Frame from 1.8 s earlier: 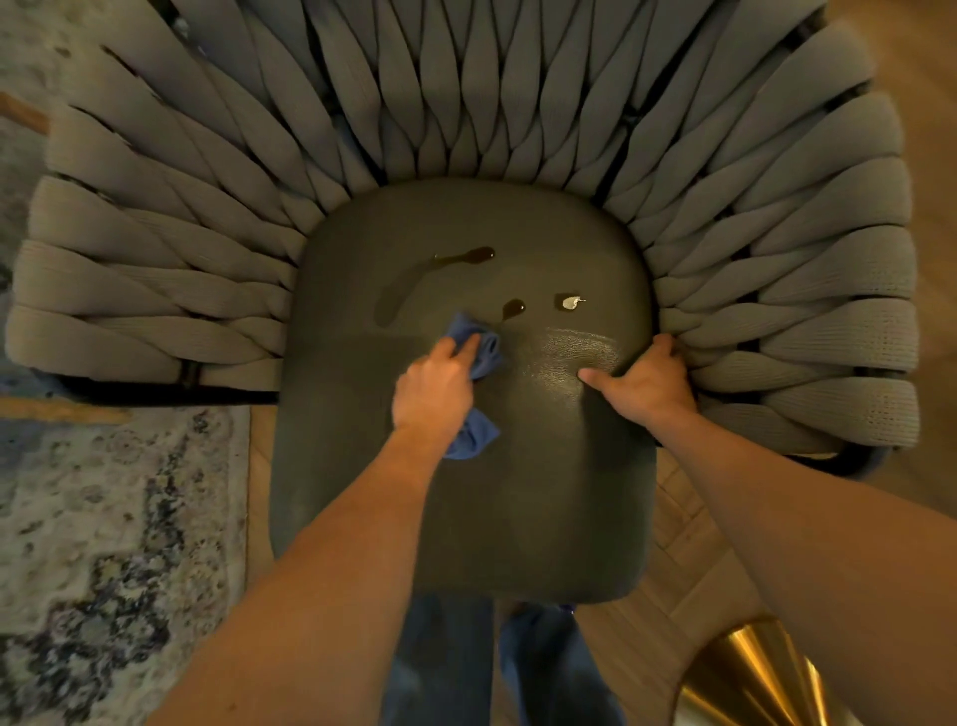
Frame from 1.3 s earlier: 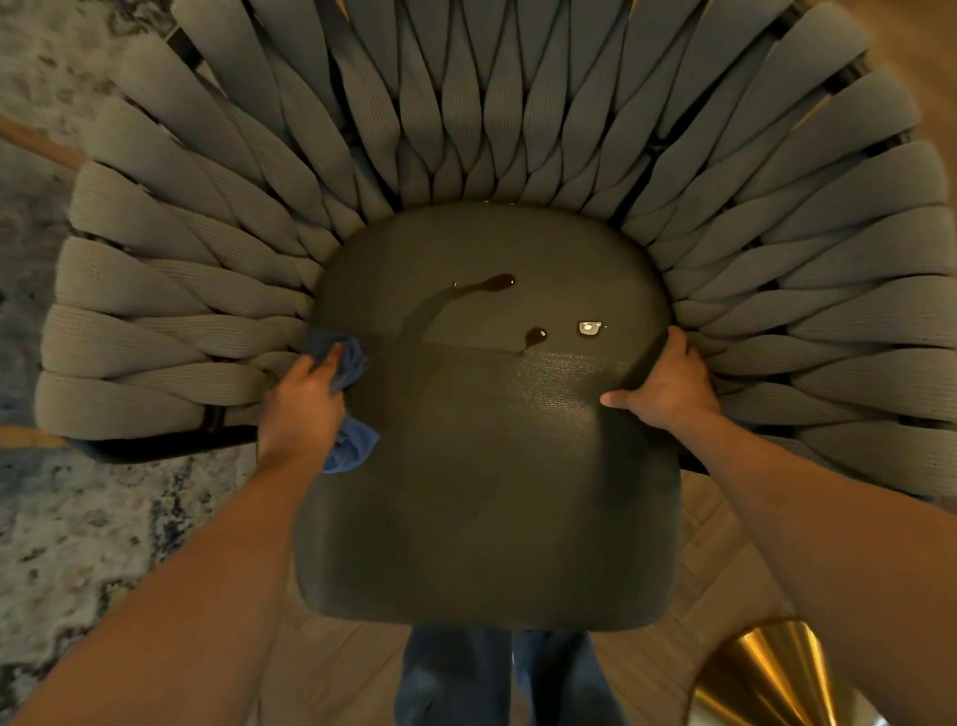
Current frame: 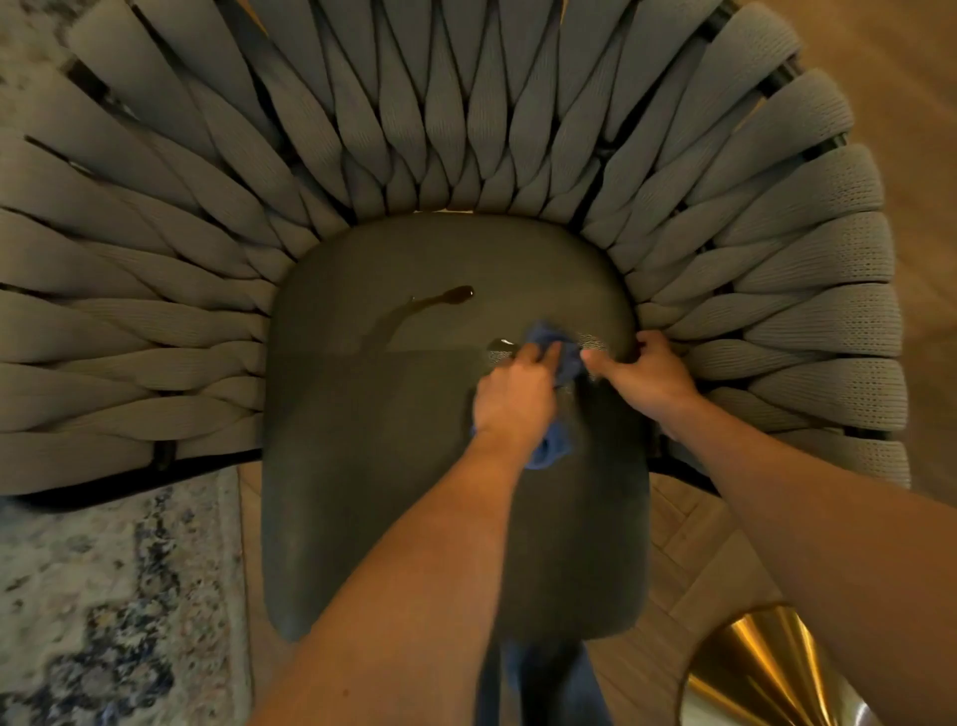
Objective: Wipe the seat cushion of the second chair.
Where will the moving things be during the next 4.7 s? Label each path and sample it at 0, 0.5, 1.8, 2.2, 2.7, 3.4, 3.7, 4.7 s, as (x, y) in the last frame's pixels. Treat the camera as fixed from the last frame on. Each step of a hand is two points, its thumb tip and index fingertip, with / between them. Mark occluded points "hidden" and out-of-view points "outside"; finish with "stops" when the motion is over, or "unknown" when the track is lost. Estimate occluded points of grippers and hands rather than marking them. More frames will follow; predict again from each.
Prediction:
blue cleaning cloth: (555, 395) (303, 400) (592, 371) (396, 343) (322, 321) (564, 298) (471, 292) (527, 259)
left hand: (540, 374)/(556, 337) (281, 388)/(287, 346) (591, 343)/(601, 321) (379, 328)/(389, 292) (321, 308)/(323, 288) (602, 286)/(601, 285) (453, 271)/(467, 232) (556, 244)/(560, 242)
right hand: (582, 348)/(633, 336) (562, 383)/(632, 303) (619, 281)/(619, 317) (540, 328)/(618, 274) (545, 276)/(611, 262) (616, 235)/(620, 268) (537, 295)/(605, 255) (627, 198)/(621, 245)

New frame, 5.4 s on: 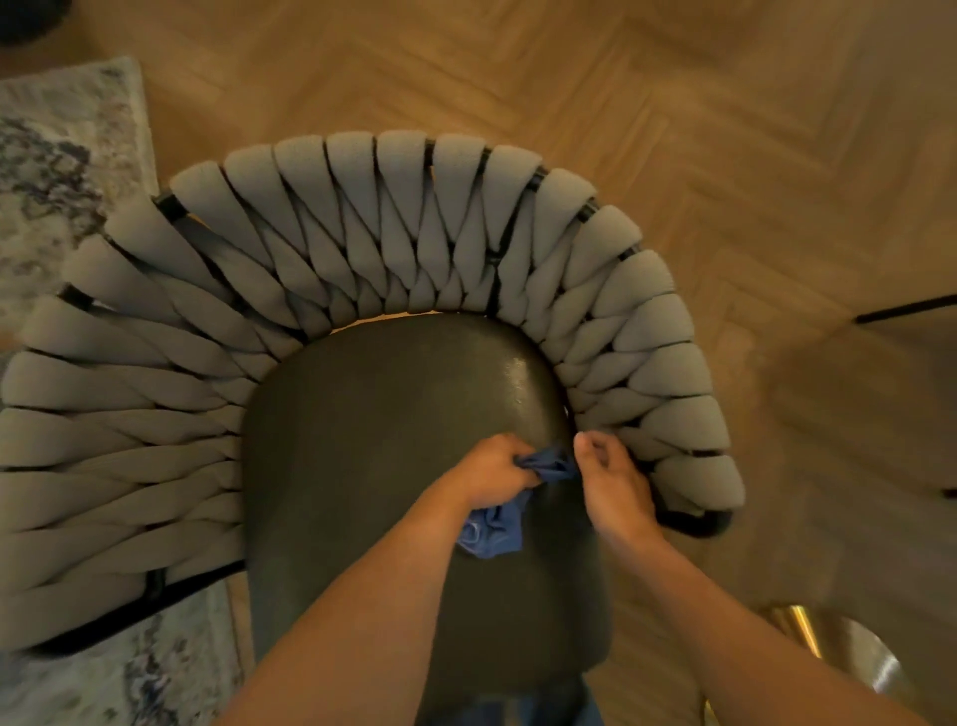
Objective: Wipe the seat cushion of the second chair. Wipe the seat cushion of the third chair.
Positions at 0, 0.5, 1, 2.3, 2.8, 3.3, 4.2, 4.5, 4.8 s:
blue cleaning cloth: (504, 506) (667, 656) outside outside outside outside outside outside outside
left hand: (537, 479)/(531, 483) (708, 650)/(702, 635) outside outside outside outside outside outside outside
right hand: (582, 434)/(579, 434) (702, 648)/(724, 586) outside outside outside outside outside outside outside

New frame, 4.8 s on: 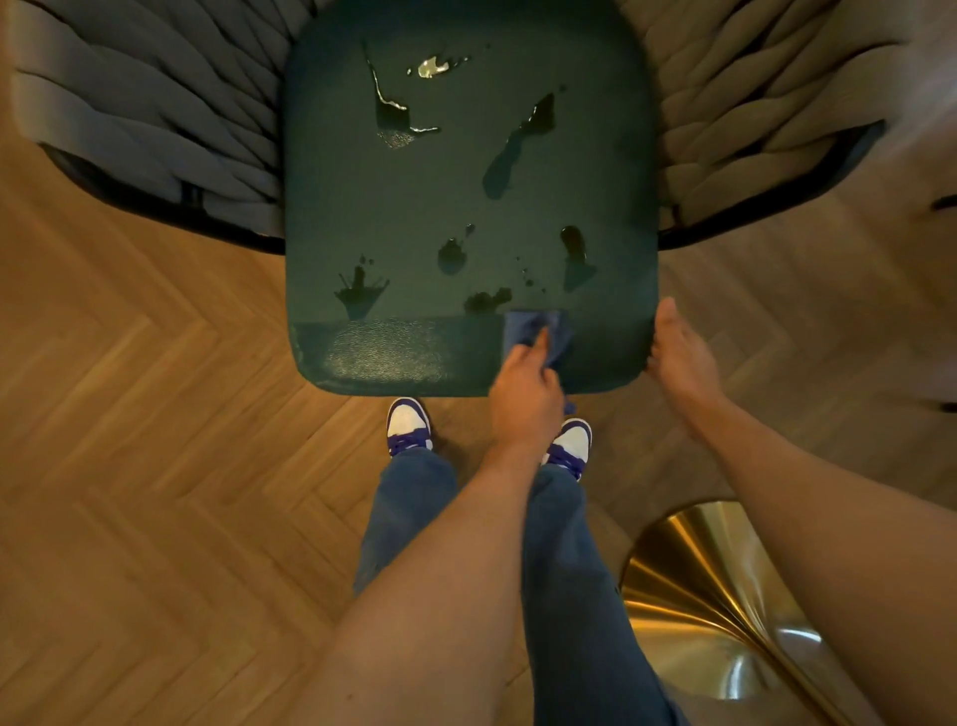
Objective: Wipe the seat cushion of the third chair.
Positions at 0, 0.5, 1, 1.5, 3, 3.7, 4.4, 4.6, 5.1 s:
blue cleaning cloth: (538, 347) (621, 337) (430, 350) (292, 347) (479, 279) (307, 284) (605, 273) (599, 269) (422, 265)
left hand: (539, 366)/(542, 327) (639, 387)/(642, 348) (398, 350)/(399, 345) (252, 336)/(250, 317) (477, 291)/(491, 253) (313, 287)/(313, 272) (633, 270)/(630, 260) (627, 270)/(631, 251) (416, 255)/(421, 231)
right hand: (671, 295)/(639, 313) (656, 302)/(642, 327) (607, 306)/(652, 296) (591, 311)/(653, 260) (637, 240)/(650, 252) (653, 171)/(648, 216) (696, 187)/(637, 228) (667, 192)/(631, 225) (589, 241)/(651, 214)

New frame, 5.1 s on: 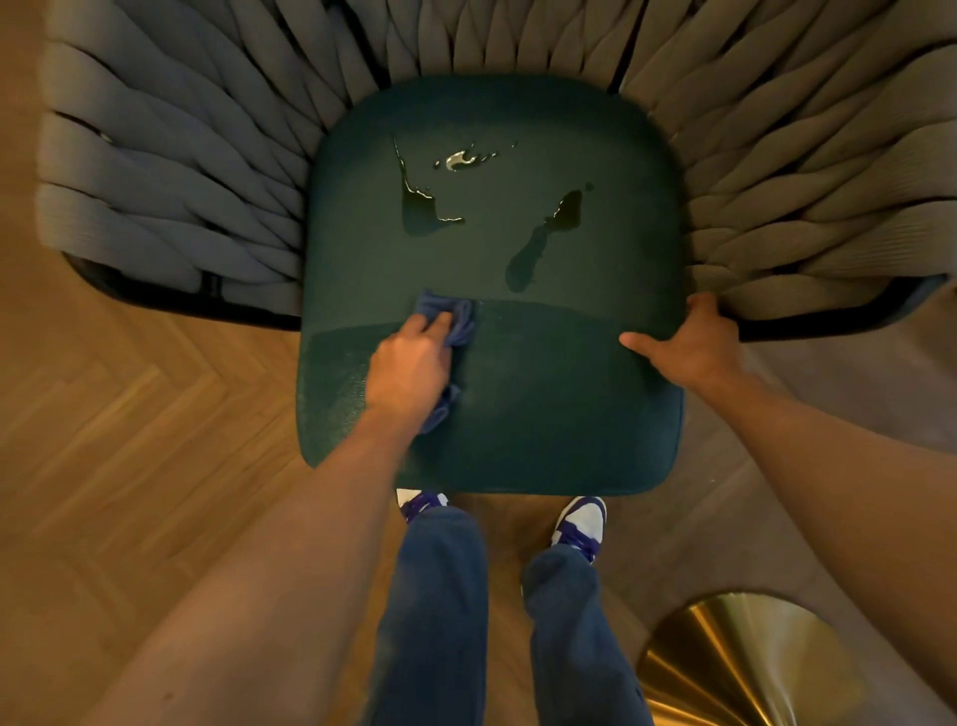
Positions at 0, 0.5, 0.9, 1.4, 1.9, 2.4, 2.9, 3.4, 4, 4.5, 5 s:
blue cleaning cloth: (444, 353) (320, 353) (468, 309) (639, 326) (469, 315) (330, 315) (556, 271) (652, 287) (453, 275) (339, 276) (441, 242)
left hand: (438, 344)/(444, 319) (313, 334)/(307, 316) (484, 315)/(478, 294) (672, 322)/(670, 318) (463, 303)/(471, 278) (323, 297)/(316, 270) (572, 277)/(569, 260) (675, 291)/(672, 289) (450, 260)/(456, 242) (331, 260)/(328, 232) (454, 250)/(447, 226)
right hand: (618, 338)/(682, 311) (618, 338)/(683, 297) (709, 235)/(681, 278) (687, 238)/(654, 287) (611, 300)/(674, 270) (607, 303)/(669, 251) (690, 173)/(670, 224) (677, 208)/(670, 238) (594, 279)/(674, 216) (592, 281)/(653, 212) (640, 169)/(678, 181)

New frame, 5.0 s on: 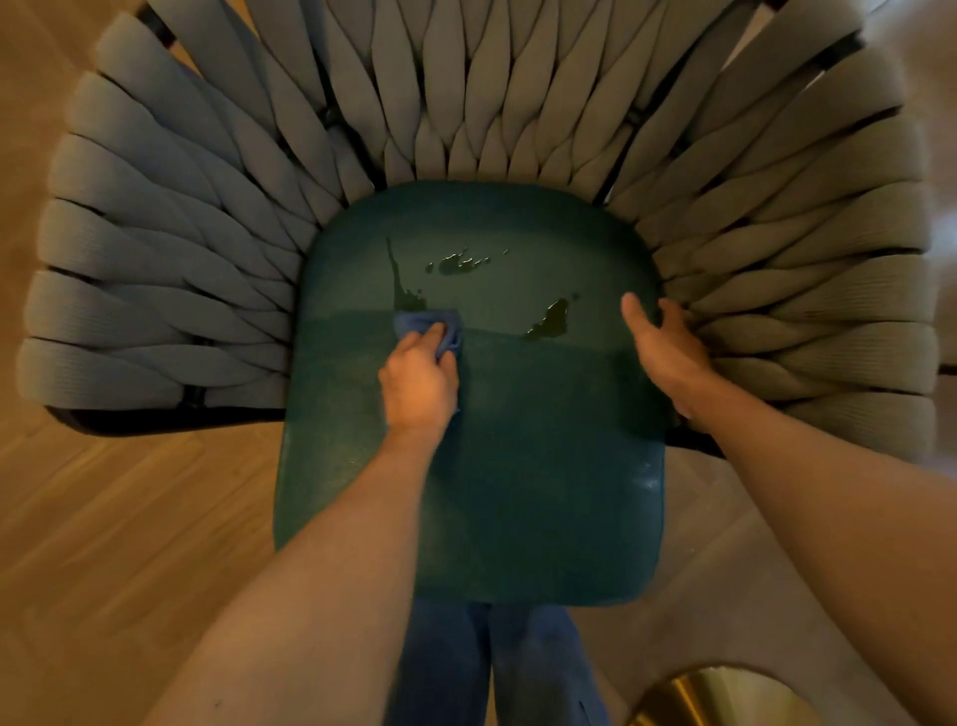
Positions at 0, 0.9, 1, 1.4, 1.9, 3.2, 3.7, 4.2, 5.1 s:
blue cleaning cloth: (431, 344) (563, 349) (509, 346) (348, 344) (329, 332) (480, 311) (325, 304) (450, 284) (538, 295)
left hand: (444, 354)/(437, 328) (561, 344)/(568, 324) (509, 339)/(516, 316) (343, 329)/(345, 305) (327, 320)/(322, 307) (471, 304)/(481, 277) (311, 288)/(312, 268) (470, 288)/(468, 265) (532, 275)/(540, 256)
right hand: (625, 293)/(660, 295) (592, 332)/(638, 326) (579, 353)/(645, 318) (580, 358)/(654, 283) (576, 339)/(643, 287) (591, 313)/(654, 284) (589, 315)/(646, 262) (664, 176)/(650, 255) (588, 263)/(650, 252)

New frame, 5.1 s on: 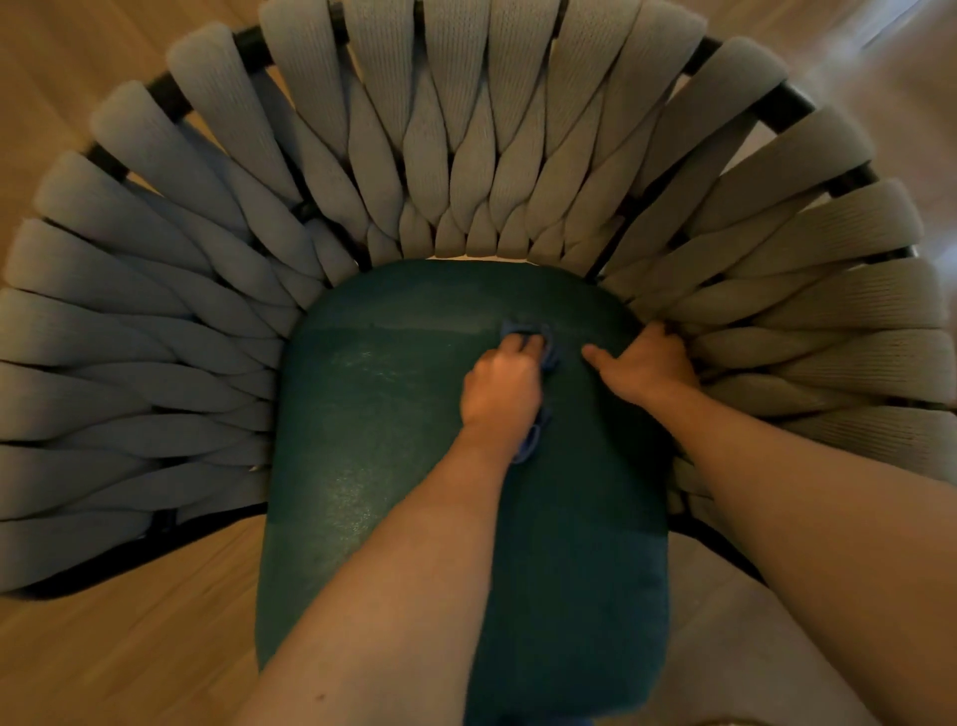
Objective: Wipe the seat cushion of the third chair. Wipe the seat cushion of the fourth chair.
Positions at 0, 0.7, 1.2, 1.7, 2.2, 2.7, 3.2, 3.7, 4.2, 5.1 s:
blue cleaning cloth: (532, 380) (329, 359) (484, 324) (598, 346) (372, 322) (384, 338) (519, 490) outside outside outside
left hand: (525, 361)/(534, 337) (317, 344)/(315, 331) (501, 325)/(498, 309) (605, 331)/(604, 322) (357, 290)/(362, 276) (367, 310)/(380, 301) (513, 464)/(544, 456) outside outside outside
right hand: (584, 345)/(649, 329) (571, 344)/(632, 316) (620, 275)/(630, 309) (624, 283)/(630, 313) (563, 355)/(632, 300) (626, 325)/(636, 352) (737, 522)/(718, 521) outside outside outside

